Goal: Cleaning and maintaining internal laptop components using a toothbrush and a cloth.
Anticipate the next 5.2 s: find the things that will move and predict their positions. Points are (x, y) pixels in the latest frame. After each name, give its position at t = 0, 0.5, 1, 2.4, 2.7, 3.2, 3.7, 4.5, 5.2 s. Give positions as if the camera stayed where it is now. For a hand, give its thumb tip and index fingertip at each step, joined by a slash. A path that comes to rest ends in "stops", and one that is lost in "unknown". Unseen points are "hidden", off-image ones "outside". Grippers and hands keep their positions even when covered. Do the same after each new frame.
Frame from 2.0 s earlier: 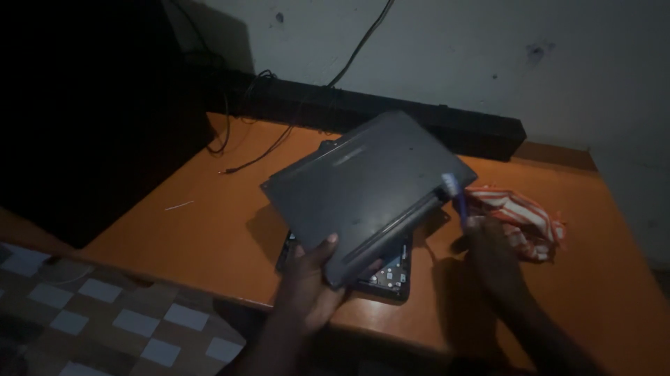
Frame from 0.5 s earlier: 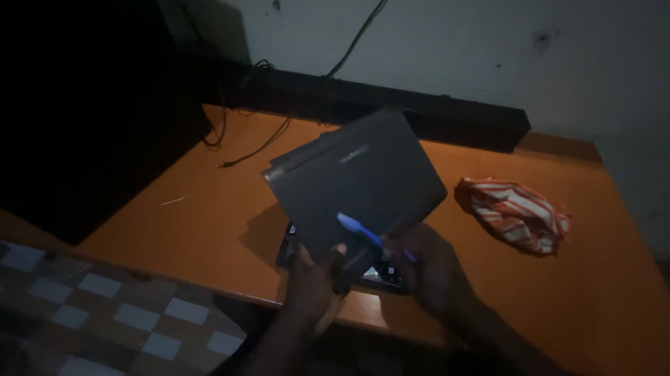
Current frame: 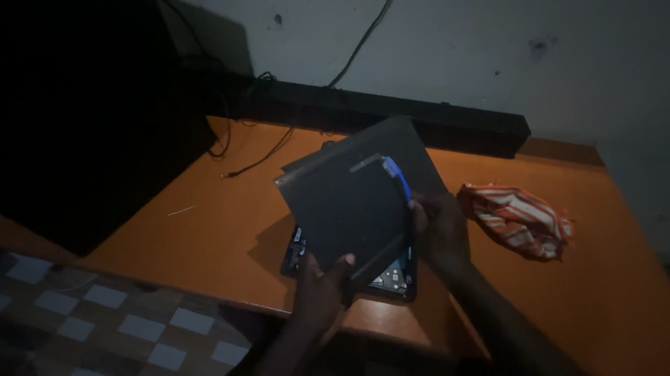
dark gray laptop bottom cover: (362, 201) (365, 199) (380, 209) (378, 246) (379, 247) (380, 246) (379, 247) (384, 250) (380, 245)
blue toothbrush: (405, 189) (399, 185) (487, 165) (399, 223) (399, 221) (425, 208) (409, 214) (391, 224) (415, 211)
left hand: (349, 258)/(335, 251) (348, 257)/(341, 252) (335, 265)/(324, 241) (394, 336)/(370, 266) (389, 334)/(372, 268) (390, 334)/(372, 270) (390, 333)/(378, 274) (407, 317)/(402, 280) (407, 313)/(412, 280)
right hand: (405, 208)/(401, 205) (411, 206)/(414, 207) (481, 179)/(480, 176) (430, 234)/(419, 216) (428, 222)/(430, 224) (442, 220)/(445, 211) (432, 230)/(432, 223) (426, 220)/(422, 215) (436, 224)/(433, 218)

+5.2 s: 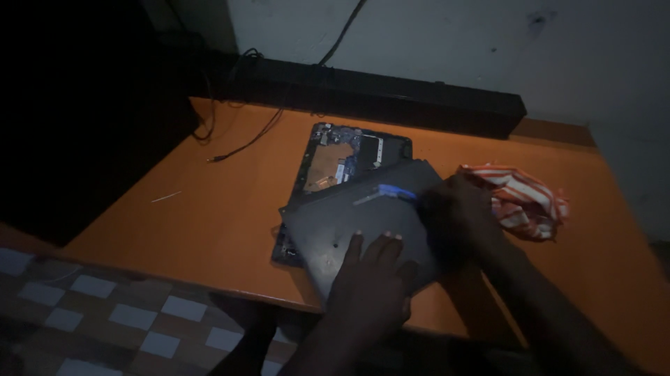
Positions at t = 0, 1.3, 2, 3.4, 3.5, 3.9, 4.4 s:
dark gray laptop bottom cover: (377, 232) (392, 239) (373, 219) (366, 214) stops
blue toothbrush: (411, 196) (386, 215) (350, 229) (377, 255) (383, 243) (380, 252) (436, 208)
left hand: (405, 301)/(410, 267) (320, 256)/(304, 277) (295, 223)/(302, 206) (303, 233)/(298, 211) stops
right hand: (433, 209)/(430, 203) (418, 212)/(420, 209) (375, 228)/(372, 238) (418, 259)/(408, 249) (417, 258)/(408, 247) (411, 251)/(405, 241) (453, 224)/(450, 232)

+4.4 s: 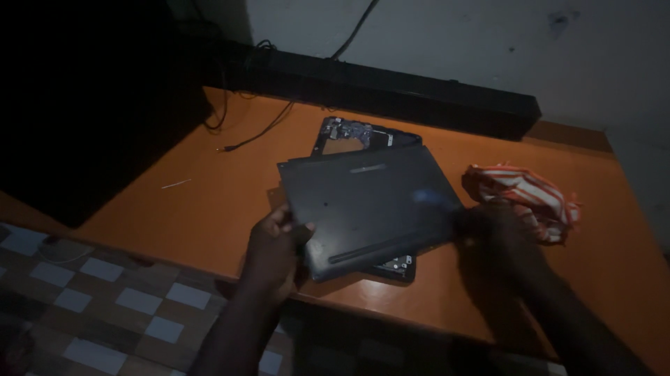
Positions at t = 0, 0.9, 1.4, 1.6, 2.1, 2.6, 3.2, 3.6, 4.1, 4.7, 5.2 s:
dark gray laptop bottom cover: (373, 209) (372, 209) (372, 206) (371, 209) (375, 210) (377, 209) (380, 212) (379, 210) (384, 146) (404, 193) (418, 195)
blue toothbrush: (444, 205) (393, 238) (415, 229) (407, 240) (384, 259) (415, 238) (373, 258) (365, 259) (534, 169) (548, 181) (571, 186)
left hand: (311, 225)/(307, 203) (311, 227)/(305, 204) (311, 227)/(307, 205) (312, 226)/(307, 203) (314, 228)/(311, 206) (315, 229)/(310, 208) (319, 229)/(311, 208) (316, 228)/(310, 205) (301, 203)/(291, 179) (334, 238)/(325, 217) (319, 214)/(317, 193)
right hand: (461, 222)/(457, 230) (478, 208)/(469, 211) (449, 228)/(442, 225) (438, 233)/(430, 228) (416, 255)/(412, 236) (435, 242)/(434, 236) (405, 258)/(401, 253) (388, 244)/(390, 251) (529, 169)/(501, 182) (550, 175)/(527, 195) (544, 177)/(530, 198)

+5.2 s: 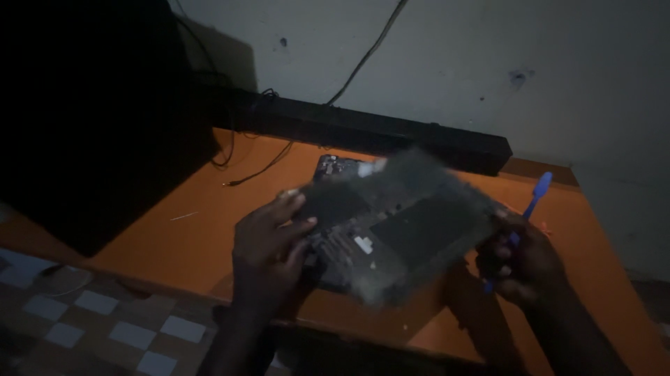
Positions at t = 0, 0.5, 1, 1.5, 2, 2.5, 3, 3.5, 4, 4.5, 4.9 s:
dark gray laptop bottom cover: (396, 225) (415, 178) (564, 236) (574, 260) (538, 254) (517, 245) (529, 243) stops
blue toothbrush: (526, 216) (529, 223) (663, 323) outside (610, 323) (576, 308) (490, 276) (412, 245) (447, 234) (435, 279) (446, 269)
orange and white striped cloth: hidden hidden (488, 236) (514, 241) (476, 245) (488, 268) (225, 202) (205, 229) stops
laptop with exposed internals: (335, 169) (335, 169) (335, 169) (335, 169) (335, 169) (335, 169) (335, 169) (351, 226) (363, 244) (380, 250) (382, 254)
left hand: (312, 241)/(310, 223) (320, 210)/(321, 209) (501, 250)/(484, 220) (518, 254)/(504, 239) (471, 260)/(462, 241) (483, 283)/(475, 262) (245, 229)/(230, 204) (301, 244)/(280, 214) (327, 265)/(311, 245) (316, 210)/(305, 203) (303, 257)/(272, 227)
right hand: (504, 209)/(493, 227) (510, 215)/(494, 237) (634, 312)/(620, 327) (643, 309)/(607, 313) (573, 312)/(565, 328) (538, 309)/(517, 330) (503, 299)/(497, 293) (402, 264)/(404, 261) (440, 258)/(449, 245) (443, 287)/(437, 286) (437, 274)/(442, 277)

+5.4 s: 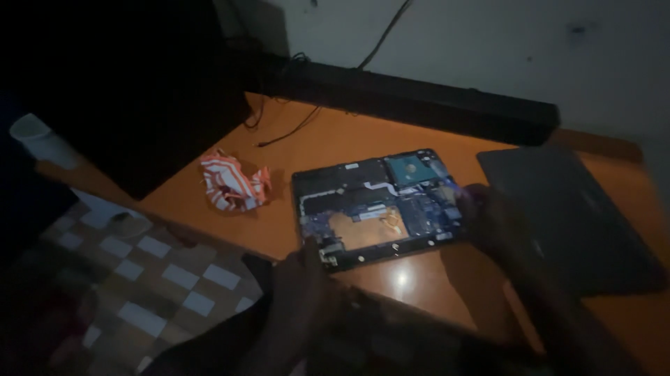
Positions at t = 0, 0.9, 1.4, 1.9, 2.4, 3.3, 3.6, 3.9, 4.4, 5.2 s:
blue toothbrush: (461, 193) (358, 219) (356, 223) (351, 232) (339, 229) (362, 227) (374, 235) (373, 243) (395, 243) (386, 242)
laptop with exposed internals: (379, 209) (365, 193) (363, 196) stops
left hand: (331, 271)/(312, 240) (324, 263)/(319, 247) (327, 264)/(318, 262) (326, 266)/(315, 264) (323, 270)/(317, 261) (321, 270)/(318, 258) (323, 270)/(318, 259) (323, 271)/(313, 251) (325, 270)/(325, 249) (322, 268)/(320, 256)
right hand: (462, 188)/(458, 204) (373, 233)/(383, 236) (379, 241)/(384, 235) (377, 238)/(390, 244) (356, 234)/(375, 236) (394, 248)/(398, 242) (404, 247)/(409, 236) (409, 241)/(411, 235) (423, 245)/(427, 248) (406, 240)/(409, 234)

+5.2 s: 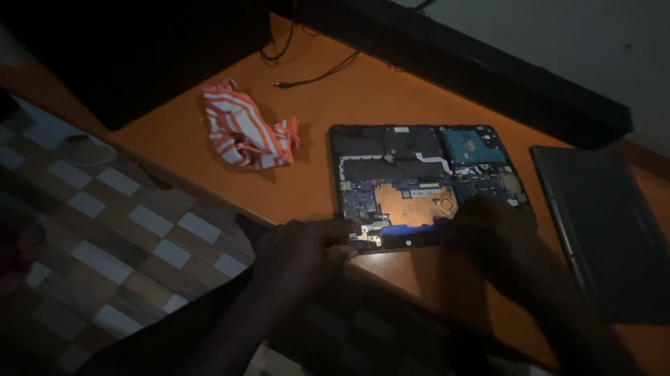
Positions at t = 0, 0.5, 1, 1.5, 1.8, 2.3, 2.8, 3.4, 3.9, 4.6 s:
blue toothbrush: (421, 229) (416, 228) (399, 220) (401, 218) (395, 233) (400, 238) (433, 205) (438, 196) (442, 194) (472, 218)
left hand: (354, 255)/(350, 238) (357, 253)/(351, 234) (355, 257)/(351, 222) (357, 255)/(345, 214) (358, 256)/(349, 215) (360, 255)/(348, 226) (356, 261)/(350, 219) (379, 247)/(389, 231) (380, 245)/(392, 228) (436, 263)/(437, 235)
right hand: (449, 232)/(449, 224) (453, 228)/(449, 231) (422, 228)/(429, 226) (427, 228)/(433, 228) (423, 226)/(426, 224) (426, 228)/(441, 243) (459, 231)/(457, 223) (476, 218)/(486, 206) (480, 225)/(481, 219) (498, 238)/(506, 247)

